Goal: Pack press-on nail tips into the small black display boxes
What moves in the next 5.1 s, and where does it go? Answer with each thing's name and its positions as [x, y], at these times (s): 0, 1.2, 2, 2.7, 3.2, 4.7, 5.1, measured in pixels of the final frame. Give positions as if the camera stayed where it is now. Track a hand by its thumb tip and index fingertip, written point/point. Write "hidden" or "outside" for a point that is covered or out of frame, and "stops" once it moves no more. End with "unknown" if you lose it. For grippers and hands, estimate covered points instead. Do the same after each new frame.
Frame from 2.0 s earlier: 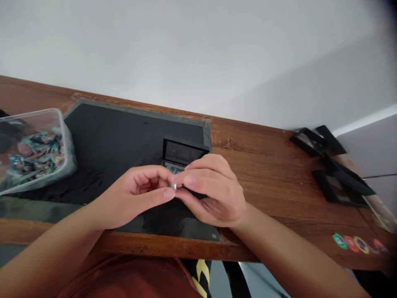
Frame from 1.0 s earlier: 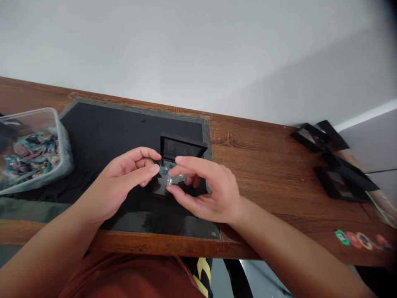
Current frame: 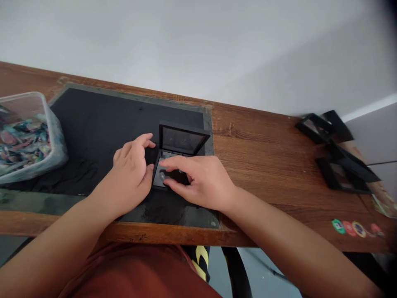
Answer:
left hand: [151, 163]/[153, 137] [163, 176]/[156, 139] [155, 166]/[153, 139] [153, 169]/[154, 141] [154, 170]/[157, 146] [155, 168]/[154, 141] [158, 169]/[155, 141]
right hand: [169, 178]/[161, 164] [180, 162]/[172, 156] [217, 128]/[213, 119] [209, 131]/[205, 124] [208, 132]/[202, 127] [200, 135]/[196, 127] [201, 136]/[197, 128]

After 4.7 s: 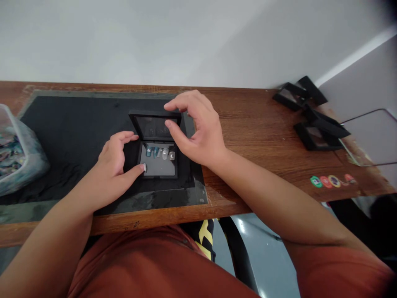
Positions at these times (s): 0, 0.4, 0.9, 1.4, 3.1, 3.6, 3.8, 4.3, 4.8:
left hand: [140, 161]/[133, 135] [142, 161]/[133, 134] [142, 163]/[147, 168] [142, 169]/[144, 166] [21, 164]/[5, 162] unknown
right hand: [171, 119]/[165, 112] [172, 120]/[165, 113] [170, 121]/[164, 113] [170, 122]/[164, 110] [168, 128]/[163, 114] [171, 125]/[170, 92] [170, 125]/[166, 98] [150, 167]/[139, 151] [149, 168]/[141, 166]

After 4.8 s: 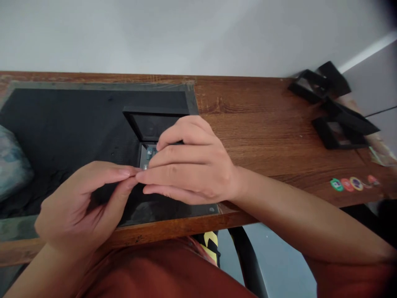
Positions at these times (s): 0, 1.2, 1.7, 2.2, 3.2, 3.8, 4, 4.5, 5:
long silver glitter nail tip: hidden hidden [152, 177] hidden hidden [148, 181] [146, 185] [147, 189] [142, 188]
left hand: [130, 183]/[131, 174] [131, 176]/[118, 155] [129, 177]/[127, 163] [127, 176]/[128, 165] [140, 184]/[138, 171] [147, 190]/[144, 174] [144, 191]/[147, 180] [142, 191]/[145, 188] [135, 195]/[138, 200]
right hand: [150, 183]/[140, 178] [156, 169]/[151, 171] [156, 177]/[161, 183] [159, 171]/[161, 181] [161, 169]/[159, 176] [154, 177]/[157, 188] [152, 183]/[152, 192] [153, 184]/[154, 193] [150, 188]/[151, 194]

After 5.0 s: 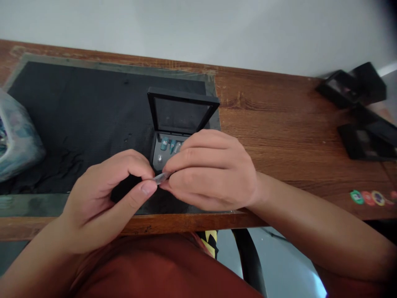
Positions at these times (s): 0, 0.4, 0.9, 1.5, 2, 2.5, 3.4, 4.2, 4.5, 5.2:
long silver glitter nail tip: [160, 178] [161, 181] [163, 178] [160, 171] [159, 171] [160, 177] [150, 171] [155, 176] stops
left hand: [151, 184]/[154, 190] [152, 184]/[157, 189] [150, 181]/[158, 184] [148, 168]/[151, 180] [149, 166]/[152, 176] [150, 165]/[153, 176] [141, 156]/[141, 179] [147, 158]/[145, 180] [149, 161]/[145, 183] [150, 160]/[149, 183]
right hand: [170, 179]/[170, 185] [175, 170]/[168, 180] [185, 166]/[165, 169] [173, 169]/[164, 162] [172, 169]/[159, 165] [173, 172]/[157, 168] [152, 184]/[156, 156] [164, 182]/[150, 165] [162, 181]/[150, 168] [165, 185]/[149, 171]

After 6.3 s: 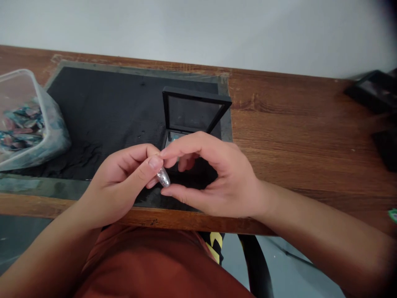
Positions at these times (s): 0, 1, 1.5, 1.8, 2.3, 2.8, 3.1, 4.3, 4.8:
long silver glitter nail tip: [163, 177] [165, 183] [166, 180] [166, 181] [168, 175] [178, 158] [175, 160] stops
left hand: [162, 157]/[161, 178] [168, 161]/[162, 181] [168, 160]/[163, 180] [167, 161]/[161, 182] [163, 151]/[158, 169] [159, 155]/[151, 162] [163, 156]/[154, 163] [160, 151]/[154, 157] [152, 157]/[149, 156]
right hand: [168, 186]/[160, 164] [167, 191]/[163, 174] [171, 183]/[162, 167] [172, 183]/[162, 170] [176, 179]/[167, 161] [182, 166]/[179, 147] [178, 167]/[176, 148] [178, 167]/[170, 153] [188, 164]/[172, 157]

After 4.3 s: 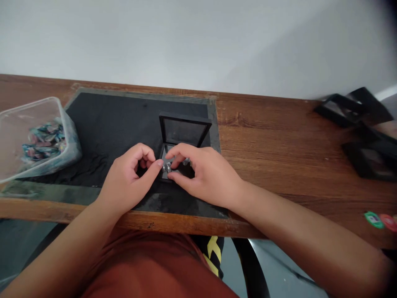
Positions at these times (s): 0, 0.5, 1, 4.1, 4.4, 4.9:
left hand: [158, 161]/[153, 166] [152, 166]/[149, 165] [159, 163]/[154, 163] unknown
right hand: [173, 174]/[167, 162] [182, 171]/[168, 166] [187, 169]/[176, 173] [189, 157]/[175, 150] [177, 162]/[168, 147] [174, 159]/[169, 156]

